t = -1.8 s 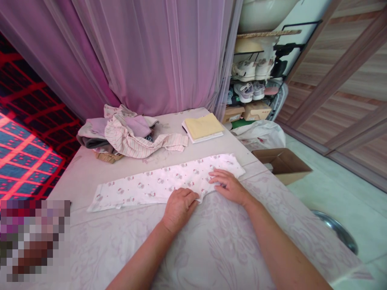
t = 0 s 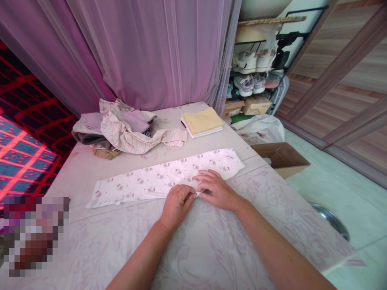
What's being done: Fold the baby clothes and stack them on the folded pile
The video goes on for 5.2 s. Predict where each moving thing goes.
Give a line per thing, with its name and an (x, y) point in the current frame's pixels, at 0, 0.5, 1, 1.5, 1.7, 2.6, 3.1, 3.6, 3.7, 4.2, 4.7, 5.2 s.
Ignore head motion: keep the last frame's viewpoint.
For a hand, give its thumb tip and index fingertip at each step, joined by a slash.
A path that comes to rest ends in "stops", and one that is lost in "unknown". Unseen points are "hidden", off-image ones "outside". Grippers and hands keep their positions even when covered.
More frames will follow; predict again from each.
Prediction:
left hand: (195, 194)/(195, 196) (195, 196)/(196, 192) (192, 195)/(193, 192) (191, 195)/(194, 193) (190, 196)/(191, 195) (191, 198)/(192, 198) (193, 199)/(197, 194) (200, 199)/(202, 194) (200, 198)/(202, 195) (200, 199)/(203, 196) stops
right hand: (201, 193)/(199, 194) (201, 192)/(199, 194) (199, 192)/(195, 193) (199, 191)/(197, 191) (199, 193)/(199, 194) (195, 156)/(195, 157) (200, 175)/(198, 176) (241, 161)/(239, 159) (245, 161)/(245, 162) (240, 160)/(243, 157) (229, 163)/(228, 153) (224, 153)/(219, 149)

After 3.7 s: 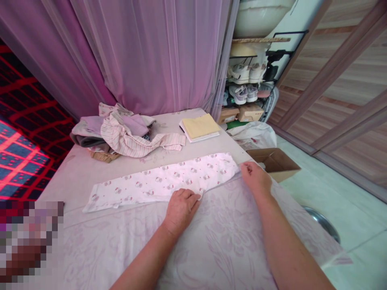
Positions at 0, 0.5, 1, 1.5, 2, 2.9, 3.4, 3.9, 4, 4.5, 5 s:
left hand: (198, 201)/(200, 198) (199, 202)/(201, 199) (199, 205)/(202, 201) (198, 205)/(202, 200) (198, 206)/(202, 200) (138, 182)/(143, 176) (100, 189)/(95, 190) (94, 191)/(92, 193) (91, 193)/(91, 190) (131, 187)/(128, 177) (131, 187)/(126, 176)
right hand: (241, 165)/(241, 165) (236, 164)/(238, 161) (226, 166)/(224, 157) (220, 157)/(216, 153) (218, 153)/(219, 153) (207, 159)/(205, 160) (207, 157)/(206, 159) (206, 156)/(206, 156) (207, 155)/(206, 154) (202, 168)/(198, 162) (182, 177)/(178, 168)

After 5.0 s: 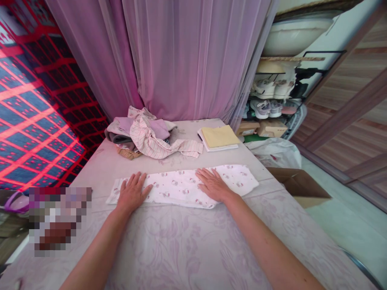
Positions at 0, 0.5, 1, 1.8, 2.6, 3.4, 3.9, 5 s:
left hand: (149, 185)/(145, 174) (149, 185)/(145, 174) (148, 185)/(144, 175) (160, 212)/(163, 198) (160, 212)/(159, 197) (161, 213)/(160, 197) (183, 220)/(184, 200) (184, 223)/(189, 207)
right hand: (198, 184)/(194, 174) (227, 177)/(226, 168) (205, 192)/(202, 178) (212, 208)/(205, 207) (213, 215)/(205, 208) (215, 215)/(205, 208) (214, 216)/(205, 211) (197, 206)/(192, 208)

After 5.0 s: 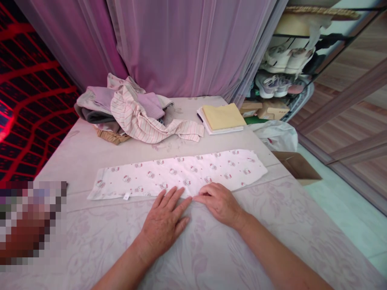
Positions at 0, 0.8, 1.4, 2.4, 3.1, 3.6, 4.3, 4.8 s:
right hand: (201, 198)/(194, 200) (210, 199)/(200, 203) (216, 200)/(209, 207) (211, 202)/(201, 204) (208, 201)/(212, 209) (209, 193)/(203, 192) (212, 191)/(205, 191) (211, 198)/(203, 196)

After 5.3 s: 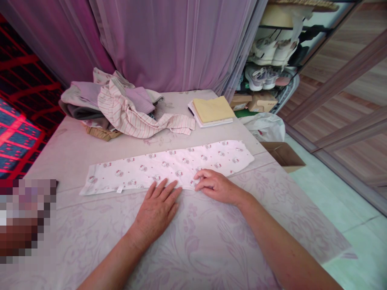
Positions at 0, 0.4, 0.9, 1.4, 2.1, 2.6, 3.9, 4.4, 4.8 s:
white patterned baby pants: (171, 168) (171, 168) (171, 168) (170, 169) (172, 168) (175, 168) (175, 170) (178, 169) (178, 169)
left hand: (177, 202)/(181, 189) (177, 202)/(181, 190) (177, 202)/(181, 190) (177, 202)/(181, 190) (178, 203)/(182, 188) (174, 207)/(167, 183) (109, 198)/(120, 190) (117, 187)/(121, 190) (120, 184)/(120, 186)
right hand: (203, 187)/(195, 192) (204, 187)/(196, 192) (204, 186)/(196, 192) (201, 173)/(193, 174) (187, 173)/(183, 162) stops

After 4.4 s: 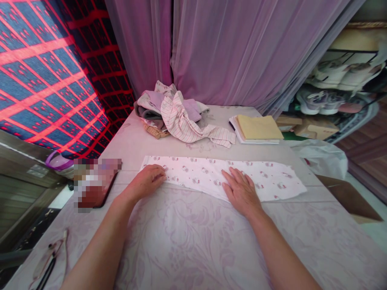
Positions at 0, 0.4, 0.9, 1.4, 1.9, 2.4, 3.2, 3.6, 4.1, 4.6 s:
left hand: (165, 177)/(165, 181) (166, 175)/(165, 178) (165, 170)/(163, 173) (163, 169)/(161, 170) stops

